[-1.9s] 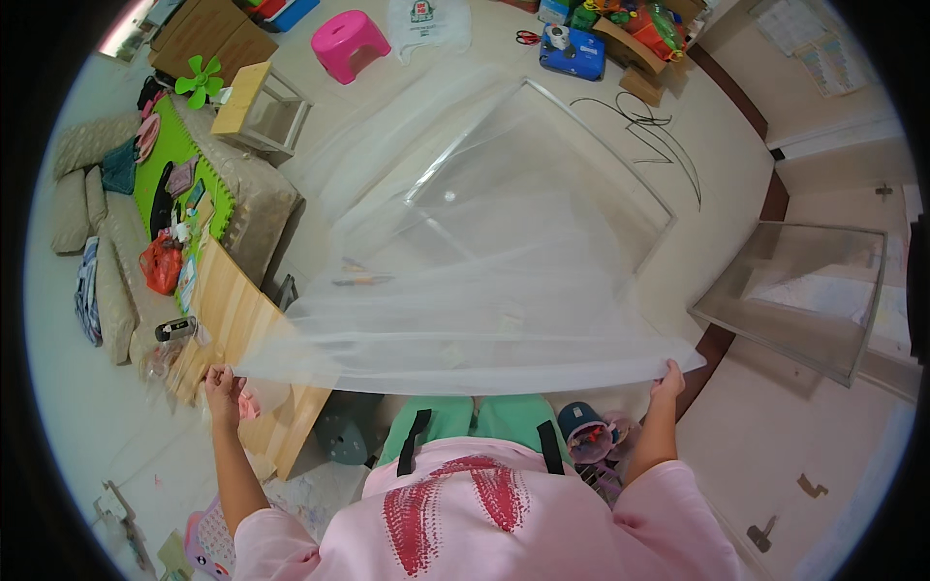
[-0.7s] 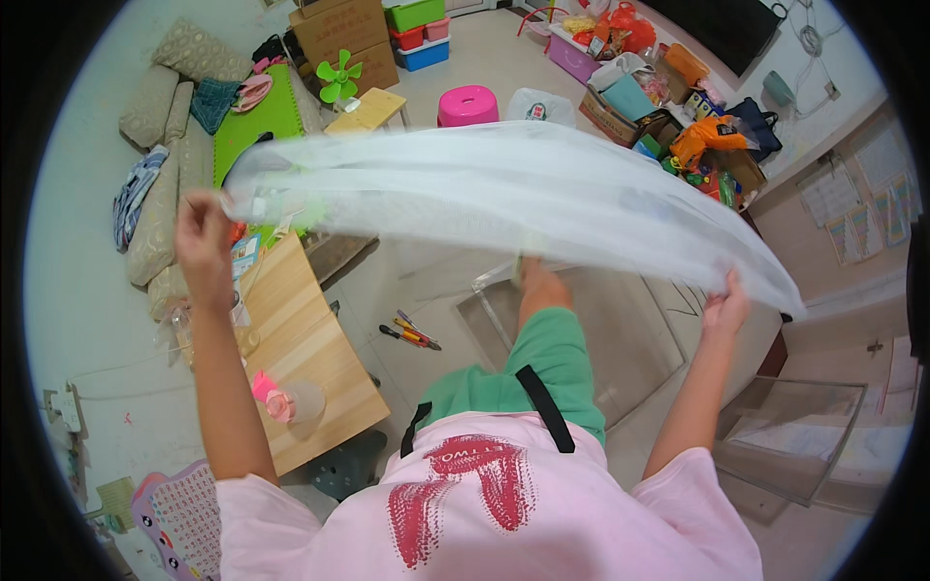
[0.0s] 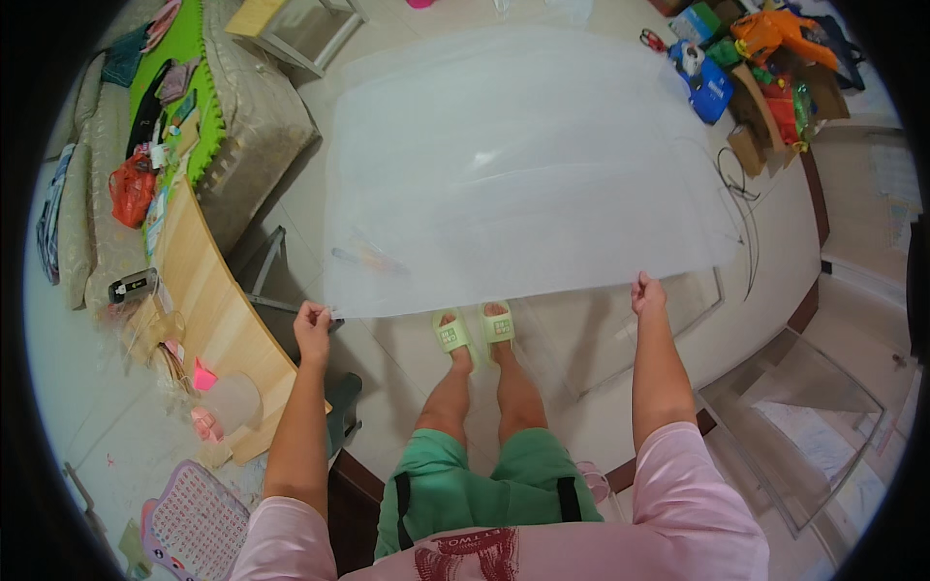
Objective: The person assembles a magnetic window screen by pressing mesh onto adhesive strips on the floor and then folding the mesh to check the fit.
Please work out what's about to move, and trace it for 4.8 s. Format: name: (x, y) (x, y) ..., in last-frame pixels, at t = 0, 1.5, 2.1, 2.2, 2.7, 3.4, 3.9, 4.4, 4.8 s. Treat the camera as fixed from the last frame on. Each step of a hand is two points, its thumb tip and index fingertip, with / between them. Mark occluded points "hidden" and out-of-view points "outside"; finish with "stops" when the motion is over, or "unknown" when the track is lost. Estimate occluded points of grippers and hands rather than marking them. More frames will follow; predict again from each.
white translucent mesh sheet: (516, 182) (508, 308) (518, 306) (512, 302) (520, 302) (571, 348) (584, 375) (593, 389) (597, 406)
left hand: (326, 311)/(325, 315) (450, 424)/(453, 422) (464, 435)/(464, 431) (456, 419)/(455, 415) (485, 400)/(483, 399) (468, 424)/(468, 426) (464, 402)/(464, 401) (460, 417)/(463, 419) (541, 468)/(538, 466)
right hand: (639, 272)/(639, 273) (462, 413)/(452, 413) (493, 439)/(487, 439) (498, 446)/(493, 445) (567, 481)/(561, 483) (577, 501)/(570, 501) (629, 538)/(628, 532) (631, 532)/(626, 531) (611, 534)/(603, 535)

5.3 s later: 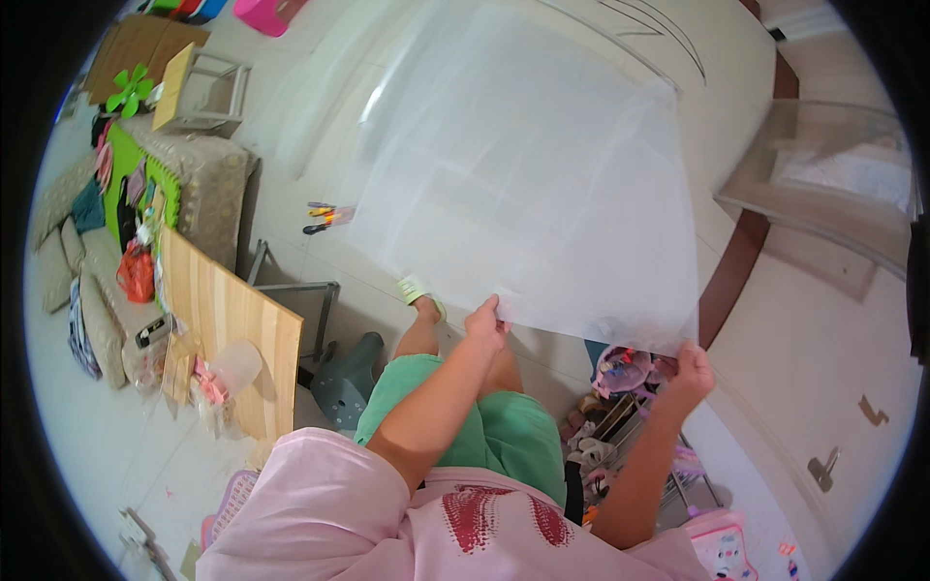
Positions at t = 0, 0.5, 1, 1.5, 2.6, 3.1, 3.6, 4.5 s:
white translucent mesh sheet: (516, 182) (459, 170) (403, 163) (359, 158) (268, 119) (317, 106) (287, 2) (266, 38)
left hand: (495, 293)/(497, 298) (417, 251)/(403, 264) (396, 259)/(392, 265) (390, 268)/(390, 274) (187, 214)/(187, 218) (252, 206)/(260, 201) (259, 152)/(316, 170) (198, 164)/(214, 161)
right hand: (687, 341)/(675, 345) (792, 332)/(779, 328) (666, 219)/(680, 225) (394, 291)/(402, 288) (394, 184)/(396, 198) (385, 183)/(387, 191) (320, 80)/(320, 86) (353, 101)/(334, 122)

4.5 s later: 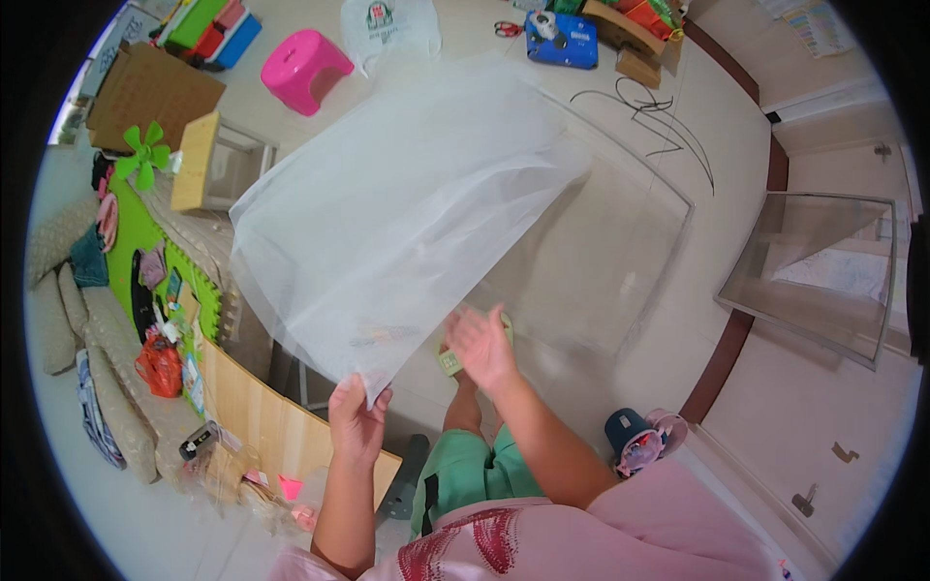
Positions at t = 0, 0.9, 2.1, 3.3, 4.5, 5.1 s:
white translucent mesh sheet: (407, 218) (552, 288) (535, 303) (673, 312) (590, 290) (566, 214)
left hand: (357, 378)/(368, 369) (547, 430)/(551, 438) (568, 434)/(571, 434) (580, 262)/(578, 246) (525, 366)/(531, 364) (402, 197)/(399, 194)
right hand: (496, 304)/(463, 308) (647, 346)/(635, 343) (568, 425)/(566, 423) (736, 361)/(740, 350) (690, 380)/(684, 377) (724, 283)/(723, 270)

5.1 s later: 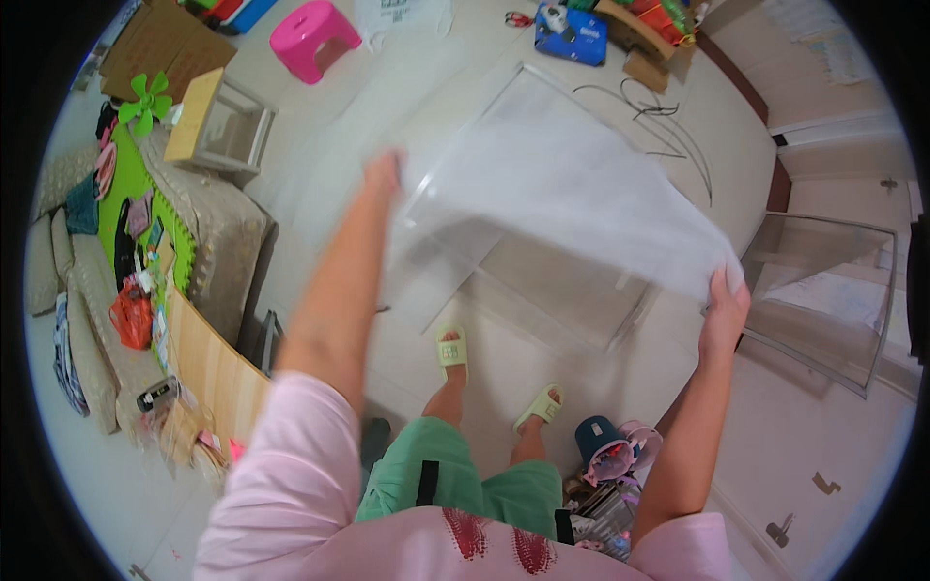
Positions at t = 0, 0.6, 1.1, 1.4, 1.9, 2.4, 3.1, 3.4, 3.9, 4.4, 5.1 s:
white translucent mesh sheet: (523, 174) (469, 54) (509, 215) (501, 257) (503, 242) (505, 242) (501, 239) (496, 249) (486, 241) (486, 247) (500, 274)
left hand: (355, 156)/(353, 154) (261, 160)/(253, 148) (392, 252)/(393, 256) (418, 273)/(416, 276) (515, 328)/(516, 332) (527, 331)/(530, 335) (517, 355)/(515, 355) (507, 369)/(504, 371) (508, 381)/(498, 380) (537, 365)/(531, 365) (520, 358)/(521, 362)
right hand: (704, 262)/(702, 249) (686, 246)/(680, 239) (601, 326)/(595, 330) (576, 342)/(573, 346) (547, 323)/(541, 324) (541, 336)/(536, 337) (548, 314)/(548, 313) (563, 300)/(564, 299) (576, 313)/(575, 313) (610, 312)/(622, 310) (554, 367)/(553, 365)

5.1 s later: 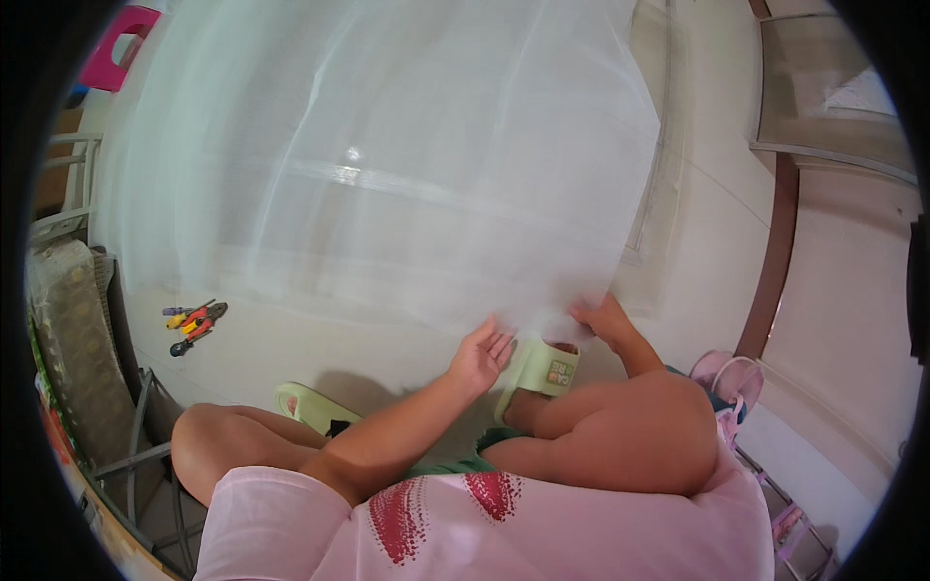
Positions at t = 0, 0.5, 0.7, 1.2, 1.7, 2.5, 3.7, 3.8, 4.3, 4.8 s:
white translucent mesh sheet: (392, 160) (365, 122) (255, 50) (367, 23) (373, 100) (433, 111) (340, 117) (341, 107) (296, 110) (317, 127)
left hand: (494, 315)/(502, 321) (400, 245)/(433, 241) (259, 38)/(258, 35) (399, 134)/(372, 121) (400, 227)/(401, 230) (465, 292)/(476, 264) (216, 284)/(225, 293) (200, 265)/(210, 270) (126, 245)/(122, 234) (196, 238)/(200, 218)
right hand: (572, 311)/(571, 307) (611, 261)/(601, 216) outside (619, 171)/(611, 166) (625, 235)/(617, 230) (637, 266)/(639, 262) (455, 185)/(436, 151) (331, 229)/(305, 177) (264, 262)/(246, 209) (336, 268)/(322, 217)

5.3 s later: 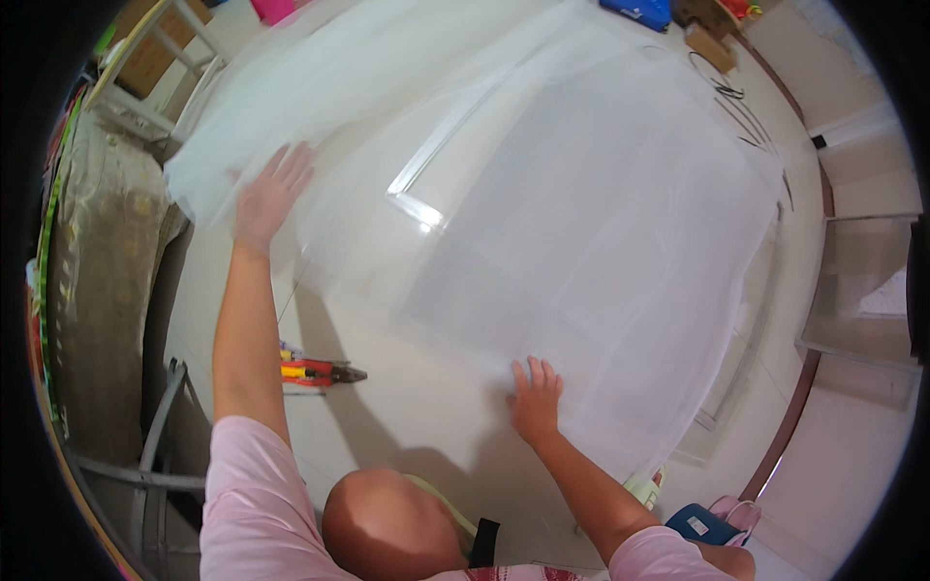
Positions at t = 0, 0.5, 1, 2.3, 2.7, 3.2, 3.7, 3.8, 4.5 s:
white translucent mesh sheet: (494, 203) (483, 194) (486, 188) (561, 150) stops
left hand: (239, 160)/(275, 141) (244, 87)/(248, 92) (260, 253)/(250, 236) (756, 555)/outside (851, 308)/(842, 307) unknown
right hand: (509, 399)/(514, 365) (505, 397)/(506, 364) (509, 400)/(514, 366) (852, 476)/(848, 476) unknown

